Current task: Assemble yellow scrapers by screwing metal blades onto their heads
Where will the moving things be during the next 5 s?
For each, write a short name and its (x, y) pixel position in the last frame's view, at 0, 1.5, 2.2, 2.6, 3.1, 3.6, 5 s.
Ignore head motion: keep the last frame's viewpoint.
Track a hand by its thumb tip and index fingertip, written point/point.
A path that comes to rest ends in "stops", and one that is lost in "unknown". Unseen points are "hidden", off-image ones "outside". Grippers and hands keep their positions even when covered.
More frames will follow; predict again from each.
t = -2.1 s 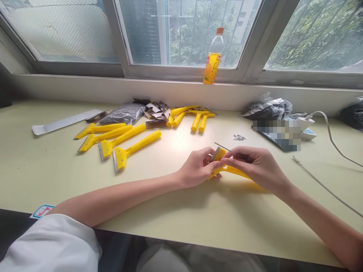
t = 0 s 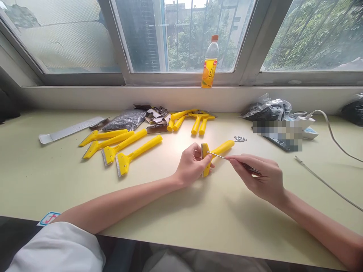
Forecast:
yellow scraper with metal blade: (217, 152) (210, 145) (208, 142) (209, 141) (208, 140) (206, 139) (205, 138)
small screwdriver: (234, 161) (227, 155) (227, 157) (229, 154) (229, 151) (224, 151) (225, 151)
left hand: (217, 155)/(203, 157) (209, 150)/(197, 152) (207, 149)/(199, 151) (206, 150)/(200, 150) (206, 147)/(198, 148) stops
right hand: (233, 165)/(227, 162) (229, 160)/(233, 163) (226, 159)/(230, 164) (229, 153)/(231, 163) (229, 154)/(227, 153) (226, 155)/(228, 156) (227, 153)/(228, 159)

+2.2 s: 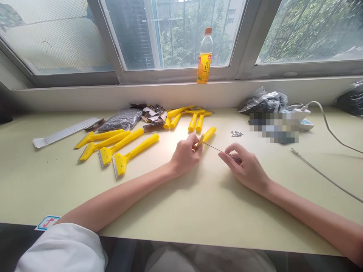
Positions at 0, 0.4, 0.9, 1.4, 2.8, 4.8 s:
right hand: (223, 154)/(228, 159) (226, 148)/(228, 159) (226, 149)/(224, 149) (223, 151)/(225, 151) (224, 149)/(225, 154) (216, 147)/(212, 154)

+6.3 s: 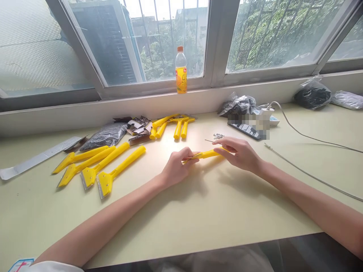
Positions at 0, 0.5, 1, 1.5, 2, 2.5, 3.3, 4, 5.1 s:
yellow scraper with metal blade: (209, 154) (234, 167) (229, 169) (228, 168) (232, 166) (232, 165) (225, 158) (214, 148) (209, 153)
small screwdriver: (220, 144) (245, 164) (240, 167) (240, 166) (241, 165) (240, 165) (238, 160) (228, 135) (214, 160)
left hand: (198, 160)/(192, 161) (202, 145)/(201, 145) (216, 136)/(216, 137) (215, 136)/(214, 138) (213, 172)/(213, 174) (213, 174)/(216, 177) (207, 168)/(211, 167) (197, 151)/(195, 154) (205, 164)/(201, 158)
right hand: (217, 151)/(214, 146) (240, 167)/(232, 161) (236, 169)/(227, 162) (235, 169)/(227, 163) (235, 168)/(228, 161) (235, 169)/(228, 162) (229, 161)/(225, 157) (220, 139)/(220, 139) (208, 159)/(207, 160)

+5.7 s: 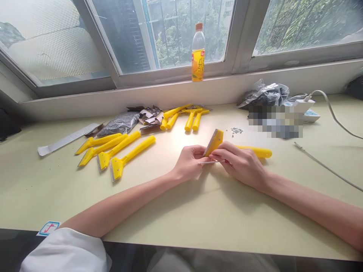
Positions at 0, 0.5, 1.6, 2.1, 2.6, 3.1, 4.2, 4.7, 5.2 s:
yellow scraper with metal blade: (230, 148) (226, 147) (195, 139) (196, 140) (196, 140) (198, 140) (195, 139) stops
small screwdriver: (222, 157) (222, 146) (207, 160) (208, 161) (209, 158) (207, 161) stops
left hand: (220, 159)/(217, 155) (219, 157)/(214, 155) (191, 153)/(182, 152) stops
right hand: (221, 156)/(214, 159) (216, 153)/(216, 154) (210, 166)/(199, 161) (210, 165)/(201, 161) (210, 162)/(214, 164) (206, 163)/(211, 164) (213, 166)/(213, 163) stops

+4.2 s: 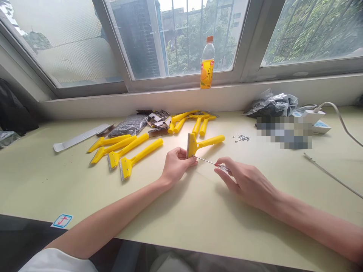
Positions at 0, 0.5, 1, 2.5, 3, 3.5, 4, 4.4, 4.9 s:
yellow scraper with metal blade: (202, 144) (202, 143) (203, 143) (203, 144) (203, 143) (202, 142) (202, 136) (208, 135) (212, 138)
left hand: (200, 158)/(189, 156) (199, 158)/(190, 157) (200, 158)/(190, 156) (199, 157)/(190, 157) (198, 157)/(190, 158) (196, 158)/(191, 159) (201, 154)/(192, 158) (204, 152)/(195, 156) (209, 156)/(201, 160)
right hand: (220, 171)/(219, 168) (219, 171)/(220, 169) (218, 170)/(222, 169) (216, 171)/(226, 175) (213, 171)/(224, 172) (215, 170)/(226, 179) (218, 166)/(228, 176) (216, 163)/(217, 170) (219, 160)/(218, 172)

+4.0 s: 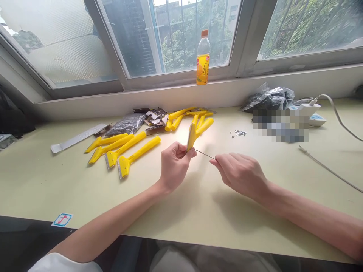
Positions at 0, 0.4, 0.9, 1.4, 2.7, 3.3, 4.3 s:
yellow scraper with metal blade: (198, 132) (204, 131) (208, 134) (212, 133) (139, 140) stops
small screwdriver: (214, 158) (213, 156) (216, 159) (220, 157) (220, 151) (231, 138) (234, 135)
yellow scraper handle without blade: (201, 120) (201, 120) (201, 120) (201, 120) (201, 120) (201, 120) (198, 113)
left hand: (198, 150)/(189, 154) (200, 148)/(192, 153) (205, 152)/(197, 156) (208, 154)/(200, 158) (112, 154)/(118, 150) (206, 125)/(197, 123) (195, 126)/(193, 135)
right hand: (214, 162)/(225, 171) (212, 159)/(214, 165) (215, 155)/(215, 167) (216, 157)/(215, 166) (219, 151)/(214, 157) (231, 141)/(222, 138) (233, 134)/(234, 142)

